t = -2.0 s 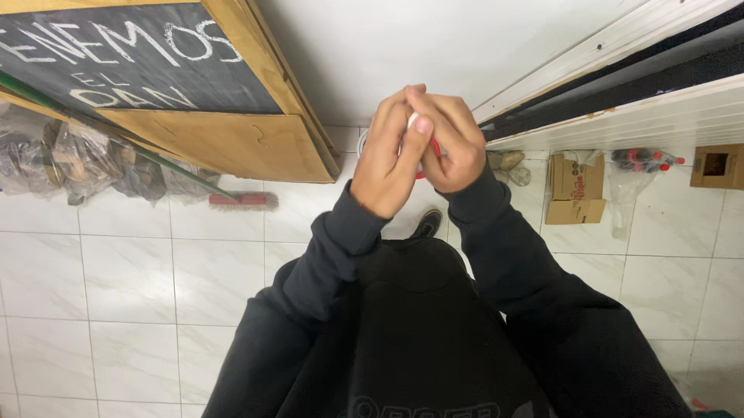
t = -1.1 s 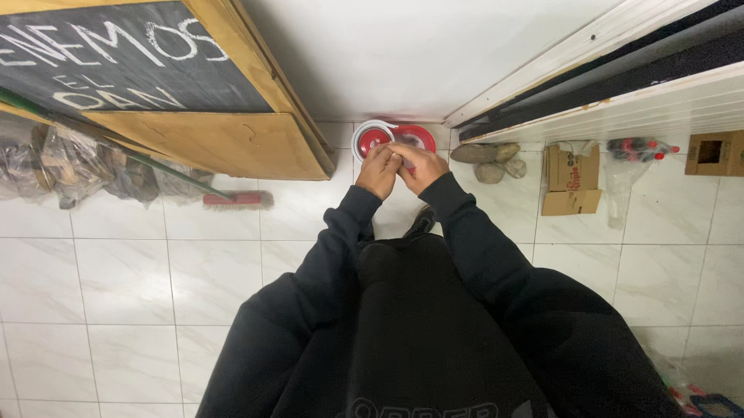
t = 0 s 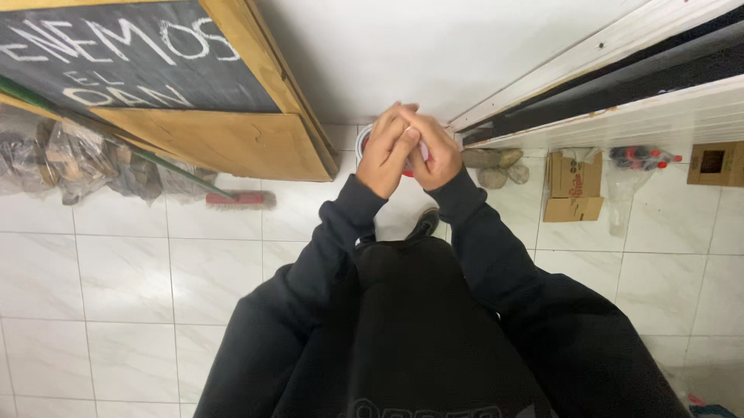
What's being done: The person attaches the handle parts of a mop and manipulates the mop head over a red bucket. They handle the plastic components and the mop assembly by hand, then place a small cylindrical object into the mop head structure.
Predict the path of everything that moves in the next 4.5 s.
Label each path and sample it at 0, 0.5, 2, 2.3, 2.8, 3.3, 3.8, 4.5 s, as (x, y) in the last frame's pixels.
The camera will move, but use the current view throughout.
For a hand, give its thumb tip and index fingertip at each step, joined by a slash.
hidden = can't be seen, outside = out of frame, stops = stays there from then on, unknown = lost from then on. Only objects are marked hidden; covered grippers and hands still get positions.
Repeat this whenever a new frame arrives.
red and white spin mop: (408, 132) (393, 145) (398, 144) (392, 152) (425, 116) (408, 137) (393, 154) (418, 125)
left hand: (412, 125)/(424, 125) (404, 146)/(400, 153) (407, 144)/(415, 144) (405, 157)/(409, 156) (429, 120)/(444, 119) (411, 140)/(415, 146) (405, 157)/(405, 157) (428, 130)/(436, 111)
right hand: (411, 130)/(403, 100) (396, 156)/(392, 133) (406, 152)/(399, 129) (402, 166)/(396, 145) (420, 118)/(411, 86) (407, 138)/(397, 118) (399, 169)/(389, 150) (419, 128)/(410, 107)

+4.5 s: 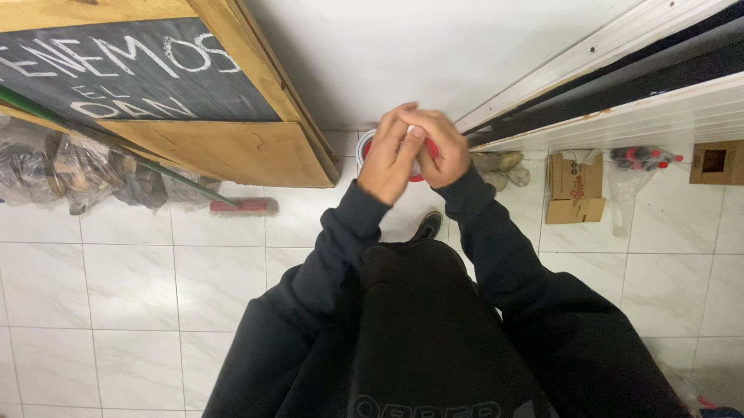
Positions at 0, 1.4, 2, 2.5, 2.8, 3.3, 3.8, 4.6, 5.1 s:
red and white spin mop: (413, 132) (424, 123) (400, 156) (399, 148) (419, 123) (411, 144) (400, 166) (407, 140) (397, 164)
left hand: (423, 137)/(430, 119) (424, 130)/(441, 97) (408, 157)/(413, 147) (406, 150)/(409, 145) (428, 125)/(437, 113) (413, 143)/(421, 128) (406, 166)/(409, 164) (406, 143)/(423, 138) (400, 167)/(402, 169)
right hand: (413, 135)/(404, 116) (419, 130)/(412, 107) (402, 161)/(401, 148) (401, 160)/(396, 148) (420, 124)/(410, 104) (412, 144)/(408, 131) (406, 176)/(405, 163) (405, 146)/(402, 124) (393, 174)/(399, 165)

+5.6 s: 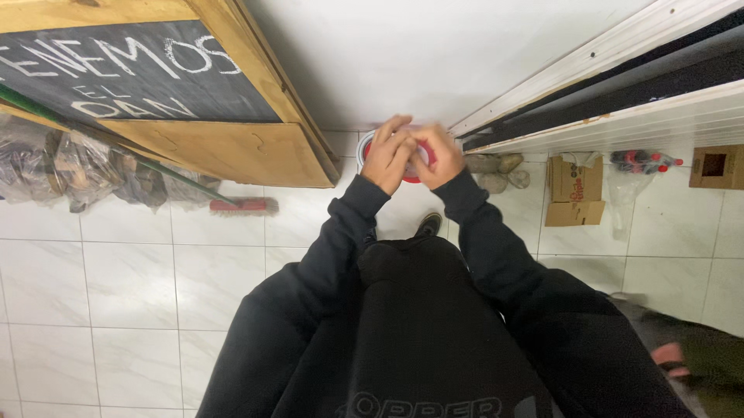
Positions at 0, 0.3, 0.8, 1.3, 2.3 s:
red and white spin mop: (408, 142) (433, 128) (415, 150) (393, 166) (361, 177)
left hand: (410, 143)/(417, 142) (432, 129)/(444, 132) (409, 144)/(425, 139) (397, 161)/(401, 164) (395, 184)/(366, 150)
right hand: (408, 144)/(406, 135) (419, 132)/(424, 118) (409, 153)/(407, 137) (389, 177)/(389, 163) (364, 184)/(361, 168)

